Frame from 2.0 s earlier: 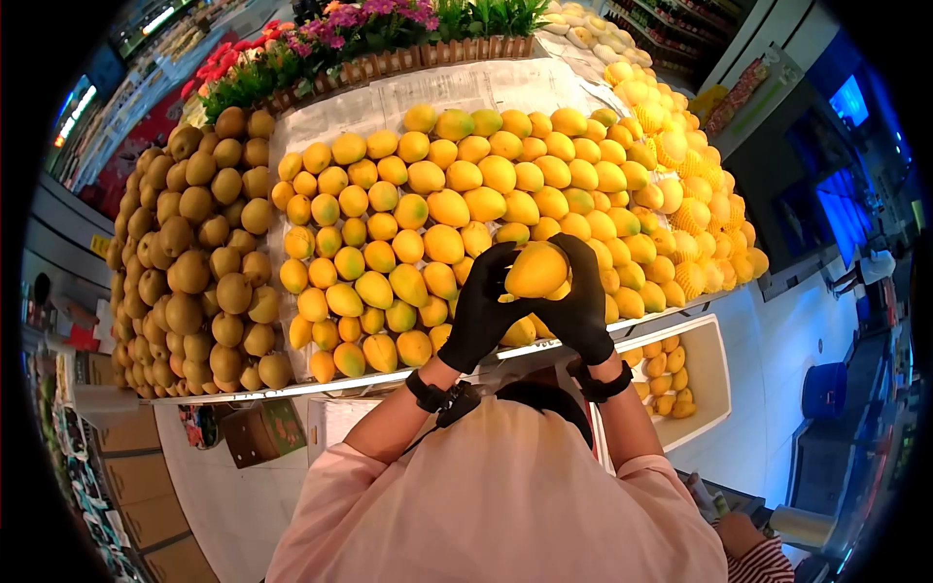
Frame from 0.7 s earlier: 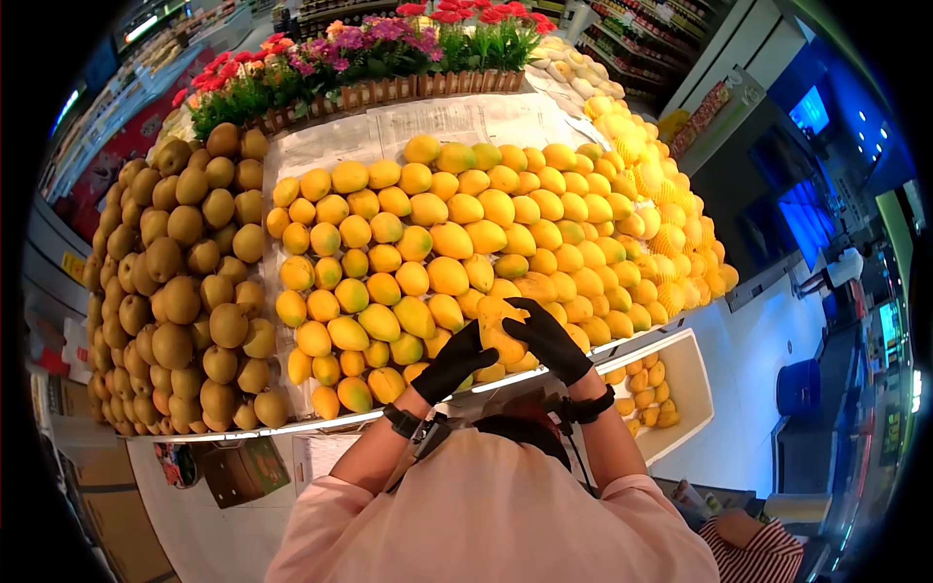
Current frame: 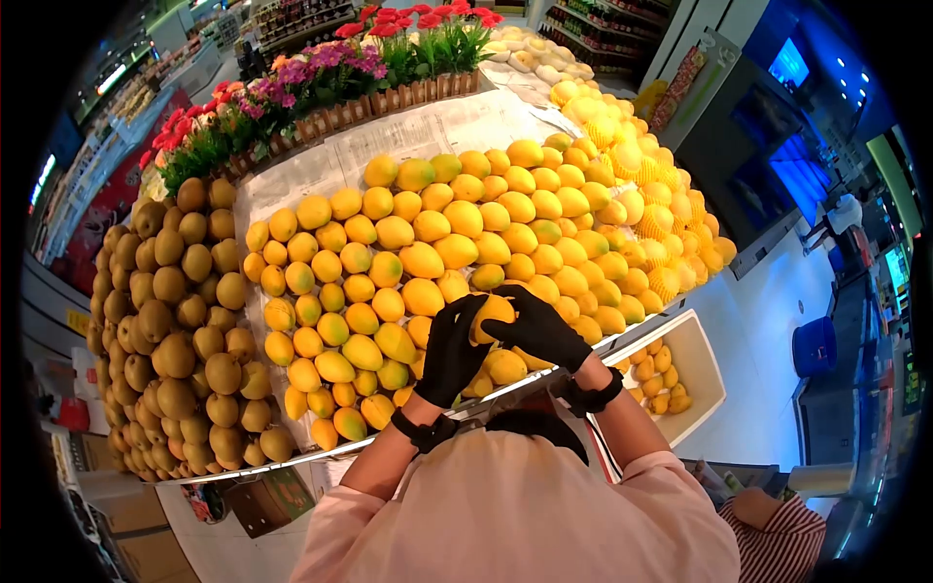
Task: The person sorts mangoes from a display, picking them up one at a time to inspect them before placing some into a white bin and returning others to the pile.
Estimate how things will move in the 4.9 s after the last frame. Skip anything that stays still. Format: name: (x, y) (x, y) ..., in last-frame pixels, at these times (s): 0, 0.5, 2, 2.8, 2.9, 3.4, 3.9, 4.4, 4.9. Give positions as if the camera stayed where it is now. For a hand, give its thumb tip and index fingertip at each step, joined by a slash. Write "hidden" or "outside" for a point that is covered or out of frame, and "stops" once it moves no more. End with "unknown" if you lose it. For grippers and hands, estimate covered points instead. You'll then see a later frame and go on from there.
yellow mango: (493, 316) (547, 233) (559, 139) stops
left hand: (494, 339)/(482, 301) (506, 307)/(497, 264) (475, 343)/(462, 319) (431, 341)/(433, 338) (422, 342)/(425, 345) (398, 354)/(403, 364) (410, 354)/(418, 370) (458, 343)/(462, 348) (507, 342)/(509, 352)
right hand: (490, 327)/(494, 302) (572, 237)/(560, 223) (561, 129)/(560, 136) (608, 282)/(603, 298) (607, 308)/(601, 324) (596, 380)/(592, 387) (584, 407)/(587, 407) (610, 411)/(606, 423) (617, 415)/(613, 421)

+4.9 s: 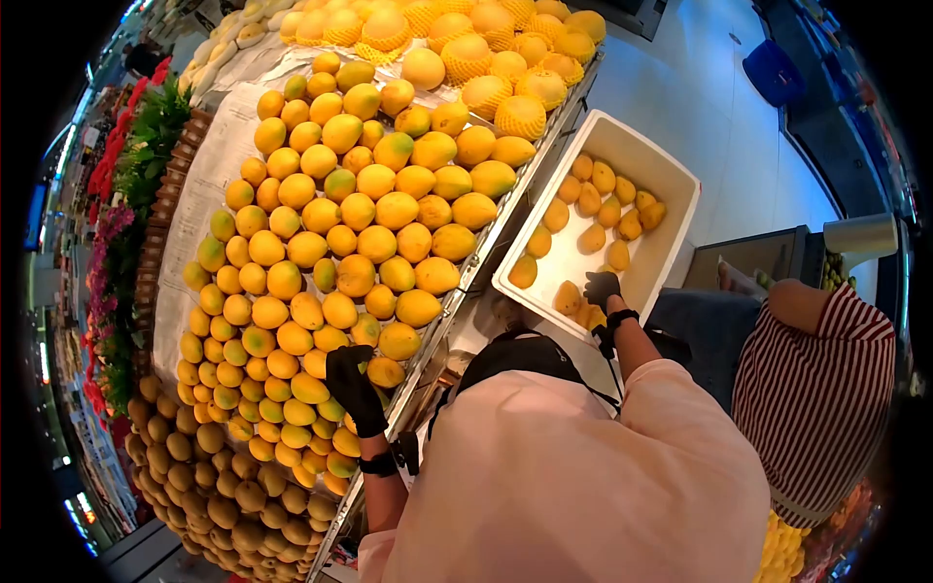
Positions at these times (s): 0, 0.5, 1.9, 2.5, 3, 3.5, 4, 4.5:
orange-yellow mango: (652, 216) (652, 216) (641, 201) (592, 189) (548, 166) (406, 210) (324, 285) (324, 295)
left hand: (349, 352)/(362, 356) (379, 323)/(374, 310) (406, 295)/(407, 290) (366, 328)/(366, 320) (286, 362)/(287, 351) (285, 359)/(279, 348) (315, 333)/(311, 306) (308, 332)/(322, 316)
right hand: (584, 272)/(585, 280) (618, 231)/(638, 236) (628, 206)/(645, 201) (581, 193)/(599, 186) (546, 172)/(544, 162) (399, 251)/(403, 193) (323, 334)/(320, 269) (338, 332)/(332, 280)

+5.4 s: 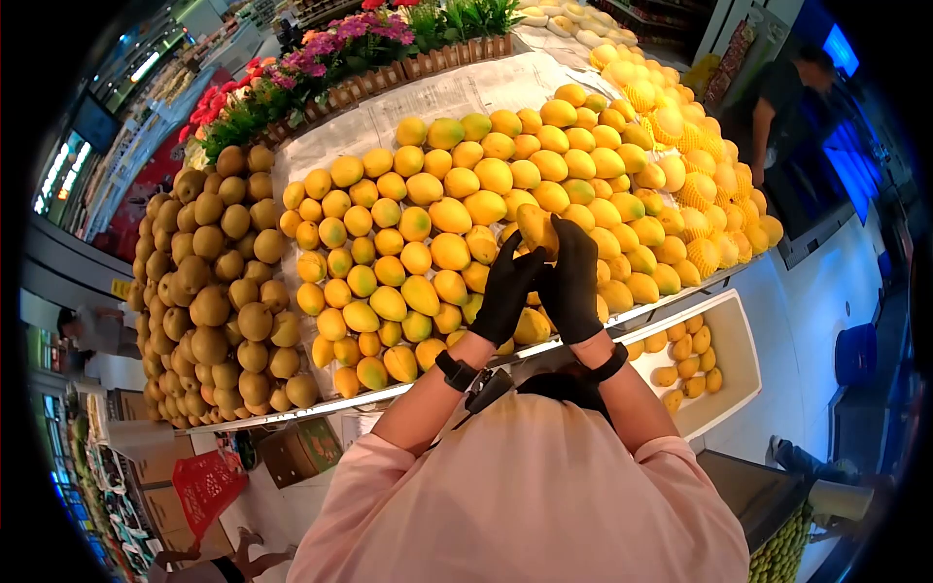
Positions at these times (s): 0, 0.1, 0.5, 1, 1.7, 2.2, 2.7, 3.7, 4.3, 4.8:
orange-yellow mango: (536, 230) (525, 230) (524, 253) (528, 273) (482, 282) (503, 275) (569, 145) (527, 104) (538, 93) (538, 93)
left hand: (538, 253)/(530, 236) (522, 245)/(525, 235) (519, 276)/(517, 249) (506, 297)/(501, 264) (451, 316)/(441, 281) (459, 312)/(450, 272) (446, 296)/(434, 266) (446, 319)/(433, 298) (436, 286)/(446, 286) (414, 292)/(424, 292)
right hand: (535, 268)/(557, 221) (530, 273)/(547, 227) (539, 283)/(548, 239) (508, 304)/(523, 253) (442, 322)/(460, 265) (471, 301)/(489, 253) (554, 147)/(564, 131) (524, 101)/(535, 88) (589, 127)/(596, 133) (608, 263)/(609, 260)

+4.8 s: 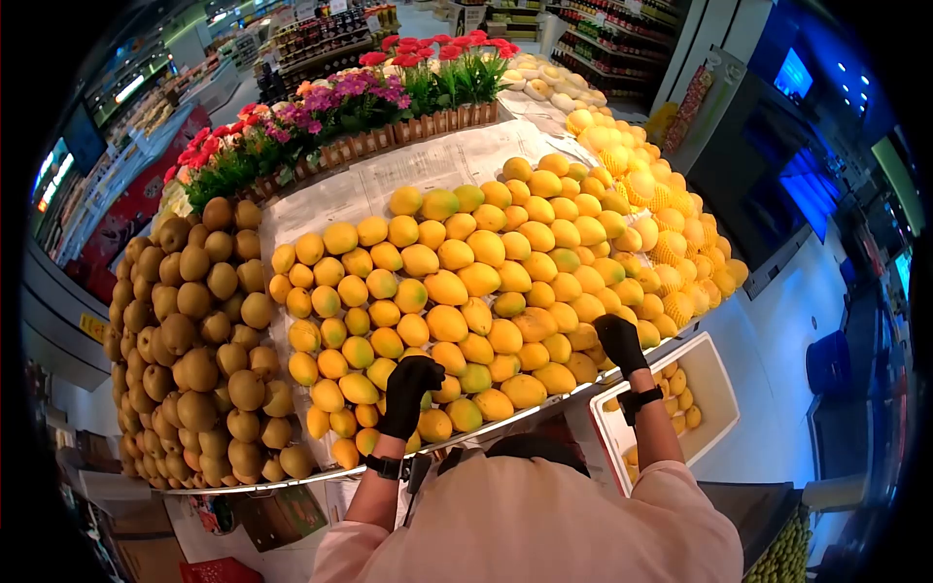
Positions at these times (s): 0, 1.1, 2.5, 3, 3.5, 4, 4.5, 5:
yellow mango with green tinge: hidden (648, 420) (648, 420) (649, 418) (643, 419) (650, 410) (687, 380) (640, 335)
left hand: (423, 366)/(431, 365) (428, 362)/(437, 366) (532, 405)/(537, 411) (557, 415)/(560, 421) (562, 411)/(566, 419) (550, 401)/(557, 407) (513, 369)/(520, 372) (431, 365)/(442, 370)
right hand: (598, 326)/(598, 323) (608, 447)/(614, 451) (636, 426)/(636, 433) (641, 413)/(651, 422) (634, 418)/(646, 425) (635, 419)/(647, 404) (675, 392)/(679, 384) (620, 357)/(628, 350)

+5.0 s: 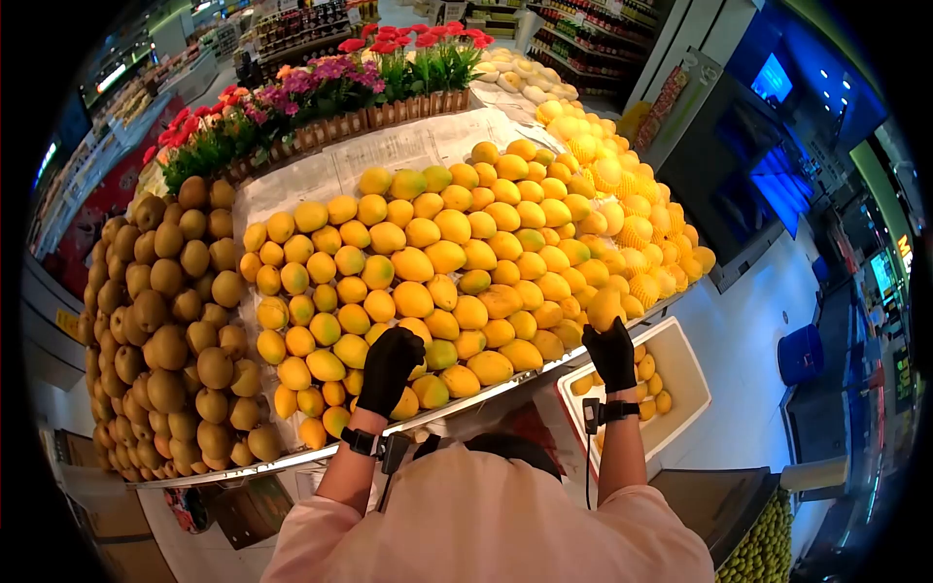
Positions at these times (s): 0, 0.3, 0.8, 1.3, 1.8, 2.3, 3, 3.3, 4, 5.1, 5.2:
yellow mango with green tinge: (605, 309) (537, 292) (468, 299) (399, 317) (411, 330) (406, 353) (379, 343) (420, 336) (384, 188) (347, 184) (348, 183)
left hand: (397, 334)/(407, 339) (370, 340)/(380, 345) (363, 340)/(374, 340) (389, 344)/(388, 314) (404, 358)/(399, 321) (410, 380)/(390, 331) (393, 365)/(368, 326) (423, 360)/(404, 315) (362, 354)/(337, 325) (304, 381)/(287, 365) (309, 377)/(293, 360)
right hand: (585, 331)/(593, 323) (515, 317)/(524, 312) (445, 334)/(447, 306) (399, 351)/(411, 294) (412, 364)/(422, 310) (404, 376)/(396, 330) (400, 369)/(396, 322) (412, 353)/(426, 314) (381, 187)/(391, 176) (342, 172)/(359, 176) (350, 168)/(364, 177)

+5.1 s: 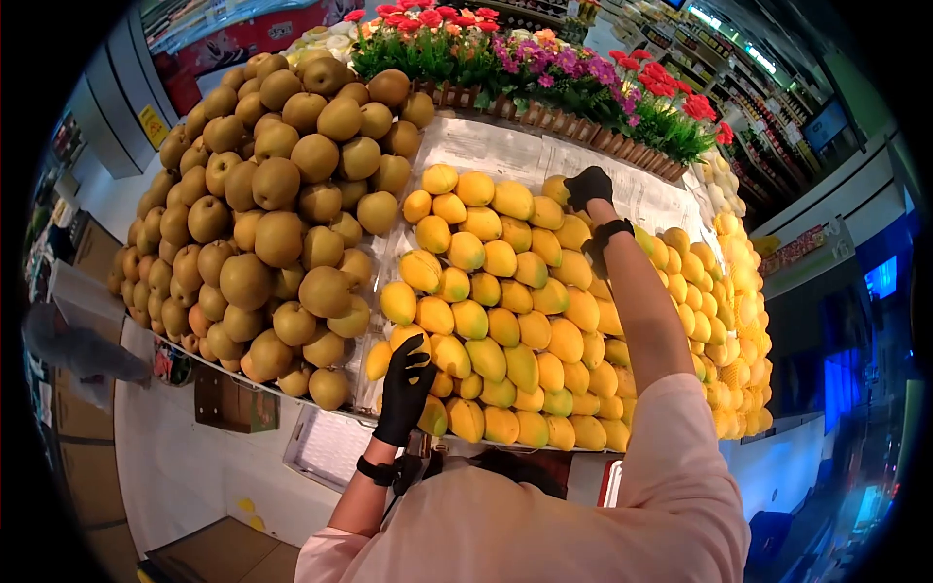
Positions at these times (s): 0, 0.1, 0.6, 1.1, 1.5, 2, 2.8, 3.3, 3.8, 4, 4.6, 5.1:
left hand: (435, 370)/(422, 342) (443, 369)/(434, 343) (493, 375)/(495, 377) (515, 366)/(524, 372) (523, 367)/(531, 371) (542, 386)/(545, 398) (614, 423)/(607, 438) (642, 433)/(637, 446) (640, 415)/(633, 429) (632, 422)/(625, 439) (622, 436)/(617, 453) (629, 437)/(624, 452)
right hand: (564, 178)/(576, 193) (578, 182)/(586, 201) (629, 340)/(628, 358) (619, 465)/(625, 456) (613, 481)/(618, 481) (621, 506)/(616, 511) (610, 538)/(617, 537) (598, 531)/(601, 529) (595, 526)/(596, 529) (602, 527)/(605, 527) (602, 525)/(599, 524) (588, 529)/(587, 526)

